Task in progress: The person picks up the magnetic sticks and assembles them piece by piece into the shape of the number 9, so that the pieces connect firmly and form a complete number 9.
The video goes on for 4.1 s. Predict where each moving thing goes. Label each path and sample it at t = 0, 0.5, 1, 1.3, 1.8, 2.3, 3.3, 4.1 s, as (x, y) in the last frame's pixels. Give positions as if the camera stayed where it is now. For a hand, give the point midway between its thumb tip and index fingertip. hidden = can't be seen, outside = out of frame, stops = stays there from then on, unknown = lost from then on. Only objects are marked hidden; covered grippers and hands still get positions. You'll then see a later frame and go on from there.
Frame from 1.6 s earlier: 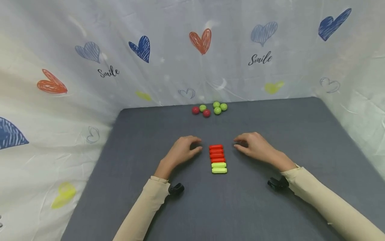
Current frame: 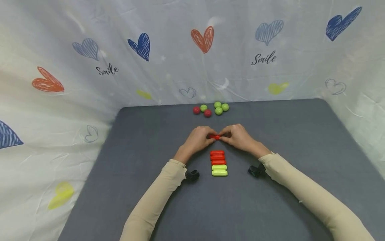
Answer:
green magnetic ball: (226, 107) (226, 107) (225, 107) (226, 108) (230, 110) (231, 122) (230, 133) (229, 133)
right hand: (218, 137) (228, 112) (222, 107) (222, 107) (228, 110) (228, 123) (226, 134) (225, 134)

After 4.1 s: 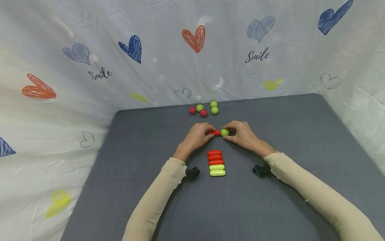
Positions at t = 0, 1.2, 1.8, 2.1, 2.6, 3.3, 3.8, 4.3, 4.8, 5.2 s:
red magnetic ball: (192, 110) (192, 110) (192, 110) (193, 111) (192, 111) (194, 117) (199, 126) (203, 132) stops
left hand: (214, 133) (209, 130) (192, 108) (194, 110) (193, 111) (194, 118) (199, 127) (203, 133) stops

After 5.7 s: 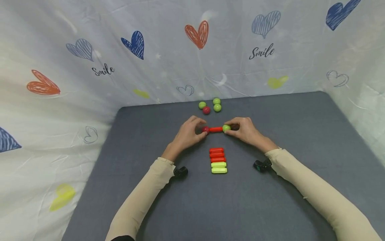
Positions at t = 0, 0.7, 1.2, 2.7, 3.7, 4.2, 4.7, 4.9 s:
red magnetic stick: (217, 150) (218, 151) (217, 151) (204, 141) (206, 138) stops
green magnetic ball: (227, 129) (227, 129) (227, 129) (226, 129) (225, 127) (222, 124) stops
left hand: (206, 130) (217, 149) (217, 151) (204, 140) (205, 137) stops
right hand: (223, 128) (223, 128) (223, 128) (223, 128) (223, 126) (221, 123) (222, 107) (220, 105)

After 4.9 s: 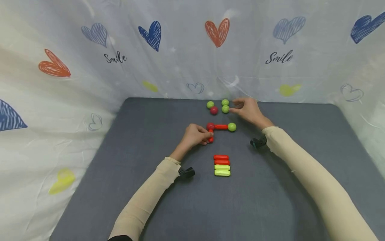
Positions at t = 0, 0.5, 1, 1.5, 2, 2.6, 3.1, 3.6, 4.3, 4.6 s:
green magnetic ball: (226, 109) (226, 109) (226, 109) (243, 113) (239, 135) (217, 142) (214, 141) stops
right hand: (230, 106) (223, 108) (224, 108) (241, 112) (238, 135) (216, 142) (213, 141) stops

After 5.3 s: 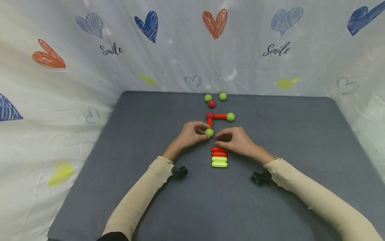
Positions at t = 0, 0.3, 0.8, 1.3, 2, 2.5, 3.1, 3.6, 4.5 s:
red magnetic stick: (218, 150) (218, 150) (218, 150) (219, 150) (222, 140) (221, 135) stops
right hand: (214, 141) (215, 144) (215, 148) (215, 150) (219, 141) (218, 136) stops

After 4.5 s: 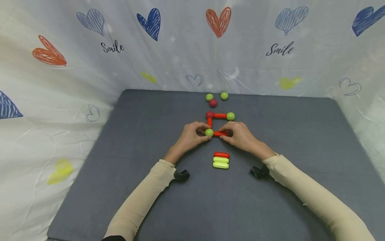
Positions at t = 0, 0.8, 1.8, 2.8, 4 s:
red magnetic stick: (221, 155) (221, 155) (221, 155) (237, 143) (234, 126)
left hand: (210, 133) (208, 127) (212, 113) stops
right hand: (218, 135) (218, 135) (216, 156) (235, 146) (232, 125)

